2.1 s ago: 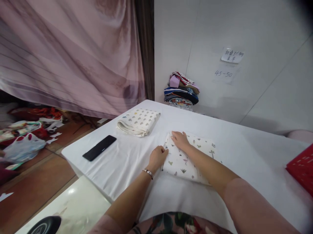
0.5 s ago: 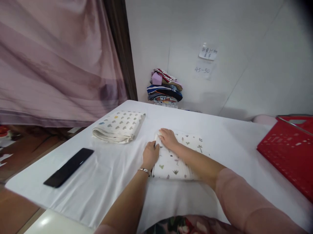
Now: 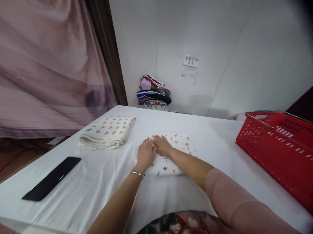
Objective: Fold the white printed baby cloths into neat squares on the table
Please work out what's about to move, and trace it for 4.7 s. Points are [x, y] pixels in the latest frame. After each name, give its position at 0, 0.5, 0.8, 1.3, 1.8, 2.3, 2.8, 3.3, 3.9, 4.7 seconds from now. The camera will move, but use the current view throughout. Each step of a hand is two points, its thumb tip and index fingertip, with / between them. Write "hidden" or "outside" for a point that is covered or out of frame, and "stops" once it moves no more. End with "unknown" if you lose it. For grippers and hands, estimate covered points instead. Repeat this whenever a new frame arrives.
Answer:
white baby cloth with flamingo and palm print: [171, 154] [171, 154] [172, 153] [172, 152] [175, 155] [178, 157] [178, 162] [180, 162] [177, 161] [175, 160]
left hand: [154, 147]/[152, 140] [157, 149]/[154, 144] [157, 149]/[154, 144] [157, 149]/[155, 144] [160, 173]/[157, 158] [156, 177]/[163, 167] [152, 188]/[157, 170] [151, 162]/[153, 160] [148, 150]/[149, 145] [148, 149]/[149, 145]
right hand: [153, 147]/[150, 140] [175, 141]/[175, 134] [179, 141]/[179, 134] [195, 156]/[197, 149] [198, 159]/[200, 152] [203, 162]/[203, 152] [202, 163]/[200, 152] [157, 172]/[150, 165] [157, 152]/[154, 150] [153, 148]/[153, 151]

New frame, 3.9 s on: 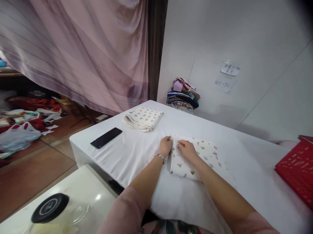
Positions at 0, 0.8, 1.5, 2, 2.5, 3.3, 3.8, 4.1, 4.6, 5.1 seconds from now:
right hand: [179, 144]/[176, 142] [176, 140]/[175, 143] [175, 139]/[174, 141] [177, 137]/[175, 136] [176, 137]/[176, 137] [175, 136]/[174, 136] [173, 136]/[171, 135] [174, 137]/[172, 136] [175, 135]/[174, 135] [174, 136]/[174, 132]

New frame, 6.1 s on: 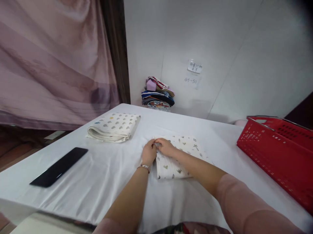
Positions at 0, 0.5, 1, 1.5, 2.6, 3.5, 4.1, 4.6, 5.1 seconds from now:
left hand: [154, 145]/[156, 140] [154, 145]/[157, 141] [154, 145]/[156, 141] [156, 147]/[156, 143] [160, 161]/[159, 167] [160, 148]/[156, 152] [159, 145]/[158, 149] [159, 143]/[157, 147] [157, 140]/[156, 144]
right hand: [159, 147]/[154, 144] [179, 143]/[178, 138] [194, 142]/[194, 137] [205, 154]/[202, 152] unknown

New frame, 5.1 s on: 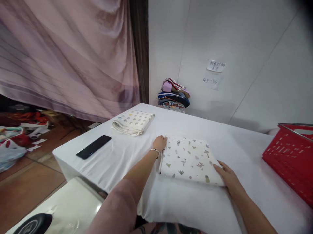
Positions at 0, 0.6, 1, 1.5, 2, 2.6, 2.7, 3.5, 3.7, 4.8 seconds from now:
left hand: [166, 138]/[165, 141] [167, 137]/[166, 134] [167, 137]/[167, 136] [167, 136]/[169, 136] [167, 134]/[169, 135] [164, 134]/[165, 134] [164, 135]/[165, 135] [174, 142]/[174, 136] [177, 147]/[173, 139] [176, 146]/[173, 138]
right hand: [214, 165]/[214, 161] [214, 164]/[215, 160] [214, 164]/[215, 161] [214, 164]/[215, 161] [214, 164]/[215, 161] [214, 164]/[214, 160] [214, 163]/[214, 160] [214, 163]/[214, 160] [214, 163]/[213, 160] [182, 144]/[182, 137]

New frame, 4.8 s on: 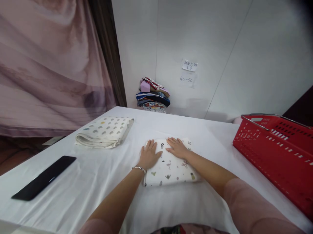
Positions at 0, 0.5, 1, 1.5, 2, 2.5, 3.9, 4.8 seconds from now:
white baby cloth with flamingo and palm print: [171, 161] [174, 161] [178, 152] [182, 152] [166, 152] stops
left hand: [161, 152]/[157, 143] [160, 151]/[156, 143] [155, 159]/[147, 150] [165, 145]/[160, 142] [147, 141]/[144, 135] [180, 176]/[179, 164] [185, 178]/[186, 165] [185, 178]/[186, 165]
right hand: [167, 148]/[166, 140] [173, 144]/[174, 141] [184, 139]/[189, 138] [191, 143]/[195, 144] [182, 155]/[181, 155] [186, 161]/[185, 161] [178, 144]/[181, 145] [177, 138]/[180, 140]

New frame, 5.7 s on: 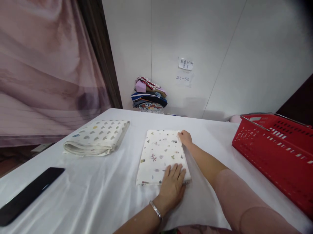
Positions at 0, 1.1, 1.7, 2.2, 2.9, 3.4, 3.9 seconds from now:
white baby cloth with flamingo and palm print: [163, 155] [163, 156] [163, 156] [163, 156] [164, 156] [152, 155] [147, 154]
left hand: [186, 186]/[186, 171] [187, 188]/[190, 172] [188, 188]/[189, 172] [189, 189]/[189, 172] [141, 178]/[137, 168] [123, 155]/[121, 148] [155, 175]/[153, 164]
right hand: [179, 134]/[179, 137] [166, 144]/[170, 135] [167, 139]/[172, 132] [164, 148]/[170, 139] [179, 157]/[181, 146] [173, 184]/[176, 162] [171, 158]/[169, 147]

